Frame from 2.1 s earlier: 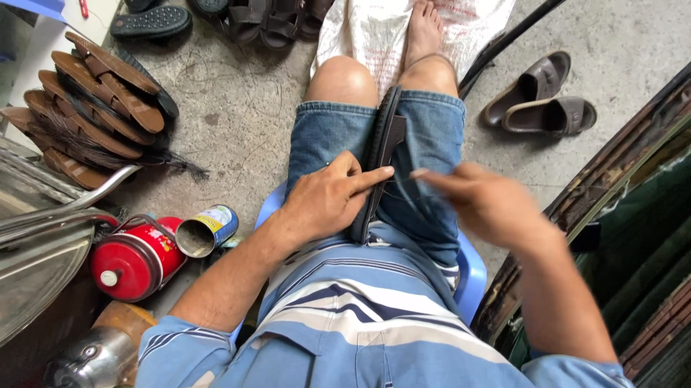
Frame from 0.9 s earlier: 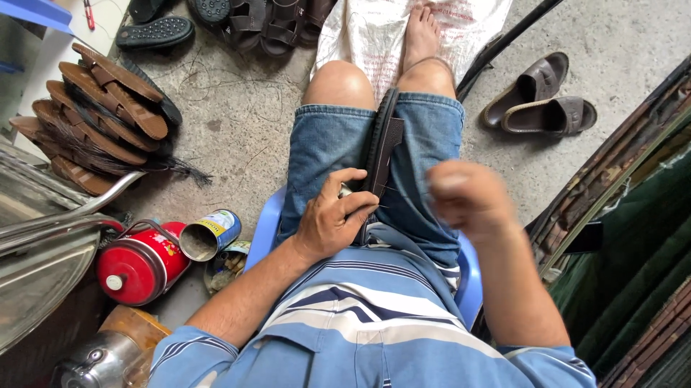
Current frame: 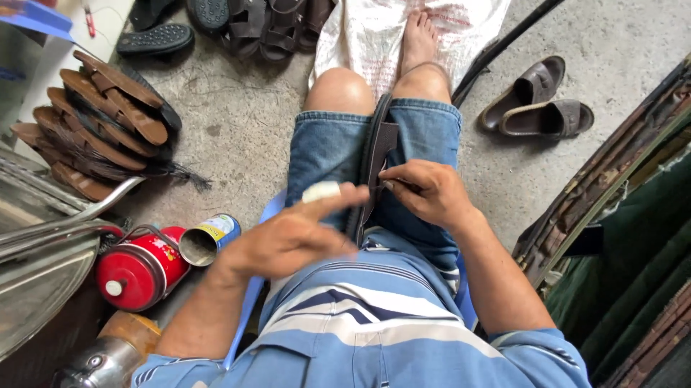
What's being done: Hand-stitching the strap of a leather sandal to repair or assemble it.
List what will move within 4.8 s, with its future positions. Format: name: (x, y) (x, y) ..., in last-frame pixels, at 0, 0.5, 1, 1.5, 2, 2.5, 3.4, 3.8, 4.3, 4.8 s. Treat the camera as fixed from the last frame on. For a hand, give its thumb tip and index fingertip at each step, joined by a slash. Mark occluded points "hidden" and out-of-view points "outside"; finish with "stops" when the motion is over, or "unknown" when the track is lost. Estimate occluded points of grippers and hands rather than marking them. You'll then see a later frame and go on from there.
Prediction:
stitching awl: (397, 183) (399, 192) (415, 180) (383, 184) (385, 182) (381, 180) (384, 181) (382, 180) (417, 186) (417, 191)
left hand: (337, 247)/(356, 254) (353, 199)/(358, 179) (264, 145)/(256, 132) (366, 207)/(365, 185) (364, 204)/(366, 185) (371, 206)/(372, 185) (369, 192)/(374, 184) (365, 191)/(364, 174) (376, 196)/(390, 166) (386, 186)/(389, 179)
right hand: (385, 177)/(380, 173) (384, 186)/(380, 180) (413, 196)/(402, 159) (400, 190)/(378, 181) (402, 191)/(376, 177) (402, 182)/(378, 175) (401, 189)/(382, 181) (398, 190)/(381, 180) (446, 199)/(416, 181) (403, 208)/(397, 173)

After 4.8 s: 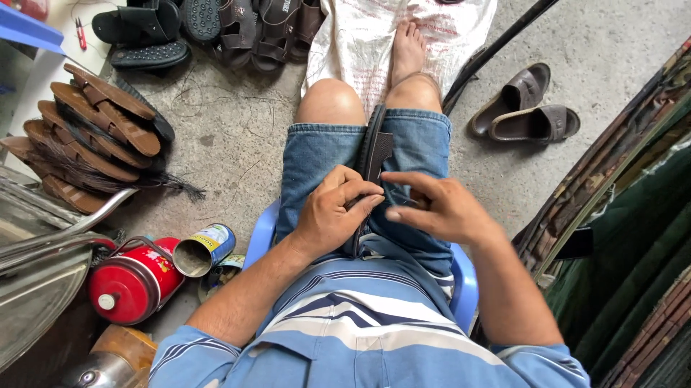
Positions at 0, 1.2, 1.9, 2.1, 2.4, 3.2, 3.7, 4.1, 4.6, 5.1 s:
stitching awl: (408, 200) hidden (395, 180) (398, 184) (399, 188) (380, 184) (379, 185) (381, 186) (378, 189) (374, 187)
left hand: (377, 196)/(380, 189) (340, 209)/(345, 184) (357, 220)/(348, 170) (354, 197)/(357, 176) (326, 193)/(342, 189) (364, 204)/(360, 189) (363, 204)/(363, 188) (370, 209)/(371, 193) (371, 210)/(373, 193) (336, 210)/(341, 206)
right hand: (394, 218)/(387, 183) (552, 166)/(554, 146) (383, 180)/(383, 177) (383, 179)/(382, 177) (386, 195)/(388, 189) (395, 192)/(376, 184) (395, 192)/(374, 184) (403, 200)/(375, 185) (389, 189)/(380, 186) (392, 195)/(375, 187)

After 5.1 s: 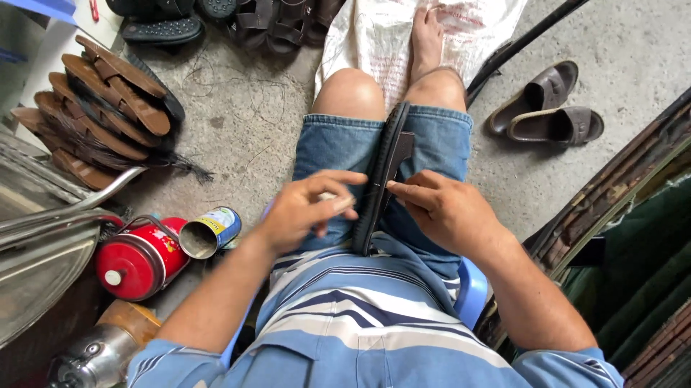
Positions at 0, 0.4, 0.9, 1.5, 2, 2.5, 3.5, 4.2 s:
stitching awl: (388, 186) (384, 186) (421, 189) (405, 183) (398, 193) (400, 190) (404, 183) (391, 181)
left hand: (347, 208)/(353, 205) (362, 195)/(362, 176) (385, 207)/(391, 173) (379, 189)/(384, 184) (372, 202)/(376, 199) (355, 203)/(364, 181) (360, 197)/(369, 176) (370, 202)/(370, 180)
right hand: (405, 197)/(388, 187) (399, 199)/(385, 186) (449, 205)/(417, 186) (395, 188)/(393, 172) (389, 197)/(393, 193) (660, 148)/(611, 158) (389, 186)/(388, 178) (412, 193)/(386, 178)

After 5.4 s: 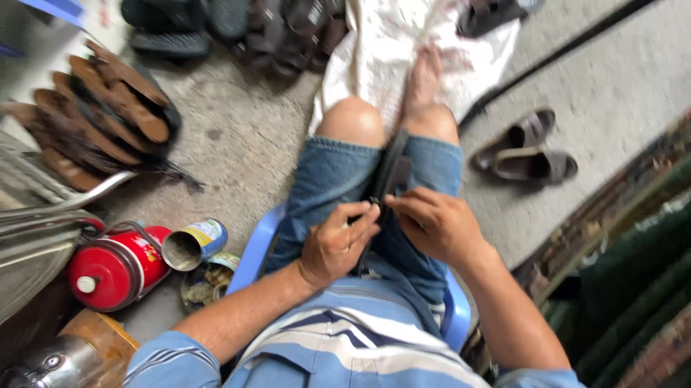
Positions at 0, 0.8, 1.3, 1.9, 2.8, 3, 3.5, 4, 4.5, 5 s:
dark brown leather sandal with black sole: (382, 197) (388, 199) (384, 188) (388, 197) (385, 209) (385, 207) (391, 207) (392, 206) stops
stitching awl: (387, 202) (403, 216) (396, 209) (402, 209) (389, 206) (393, 206) (399, 207) (406, 213) (436, 210) (433, 211)
left hand: (376, 227)/(380, 209) (380, 245)/(387, 226) (368, 235)/(376, 215) (373, 242)/(378, 223) (362, 231)/(371, 222) (332, 221)/(336, 217) (376, 205)/(380, 193) (373, 217)/(410, 198) (408, 223)/(415, 204) (398, 210)/(403, 201)
right hand: (402, 207)/(386, 201) (418, 229)/(402, 216) (412, 223)/(397, 210) (425, 225)/(404, 207) (413, 225)/(393, 203) (414, 223)/(396, 204) (414, 221)/(400, 206) (433, 235)/(412, 210) (459, 232)/(435, 204) (415, 217)/(416, 195)

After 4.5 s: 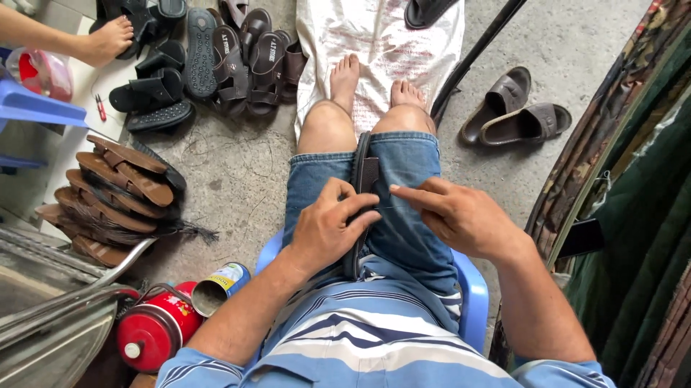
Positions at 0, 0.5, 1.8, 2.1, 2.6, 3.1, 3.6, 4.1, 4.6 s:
stitching awl: (397, 196) (396, 198) hidden (391, 204) (387, 196) (385, 201) (368, 200) stops
left hand: (376, 215)/(377, 196) (363, 206)/(365, 197) (358, 227)/(359, 220) (337, 220)/(344, 200) (312, 242)/(313, 239) (337, 213)/(347, 198) (340, 211)/(339, 194) (360, 224)/(352, 203) (360, 223)/(357, 204)
right hand: (426, 211)/(394, 190) (380, 208)/(378, 187) (640, 134)/(638, 125) (407, 207)/(392, 189) (374, 193)/(368, 190) (373, 200)/(370, 195) (385, 206)/(365, 192) (389, 207)/(364, 196) (386, 209)/(364, 199)

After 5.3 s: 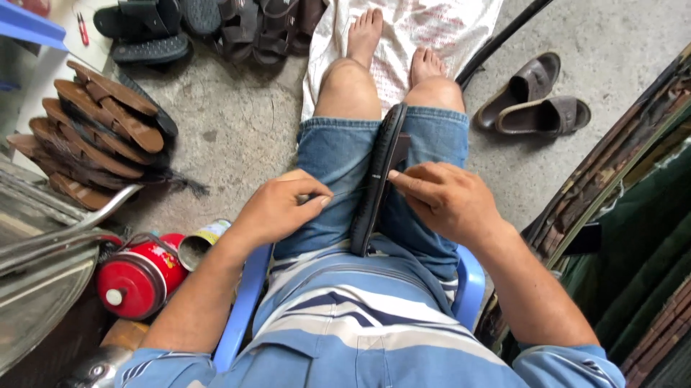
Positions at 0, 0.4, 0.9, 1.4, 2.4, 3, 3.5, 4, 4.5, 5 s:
stitching awl: (387, 178) (387, 176) (420, 173) (428, 176) hidden (421, 175) (418, 179) (402, 180) (397, 173) (396, 173)
left hand: (328, 199)/(333, 195) (365, 182)/(365, 163) (367, 187)/(397, 164) (399, 187)/(404, 179) (368, 198)/(371, 182) (349, 248)/(362, 256) (370, 184)/(380, 163) (347, 169)/(349, 150) (382, 196)/(378, 172) (387, 198)/(387, 179)
right hand: (407, 187)/(391, 177) (407, 190)/(392, 176) (446, 200)/(415, 171) (444, 201)/(426, 164) (688, 123)/outside (409, 170)/(407, 165) (403, 174)/(400, 169) (430, 186)/(405, 177) (420, 184)/(395, 169) (420, 186)/(394, 172)

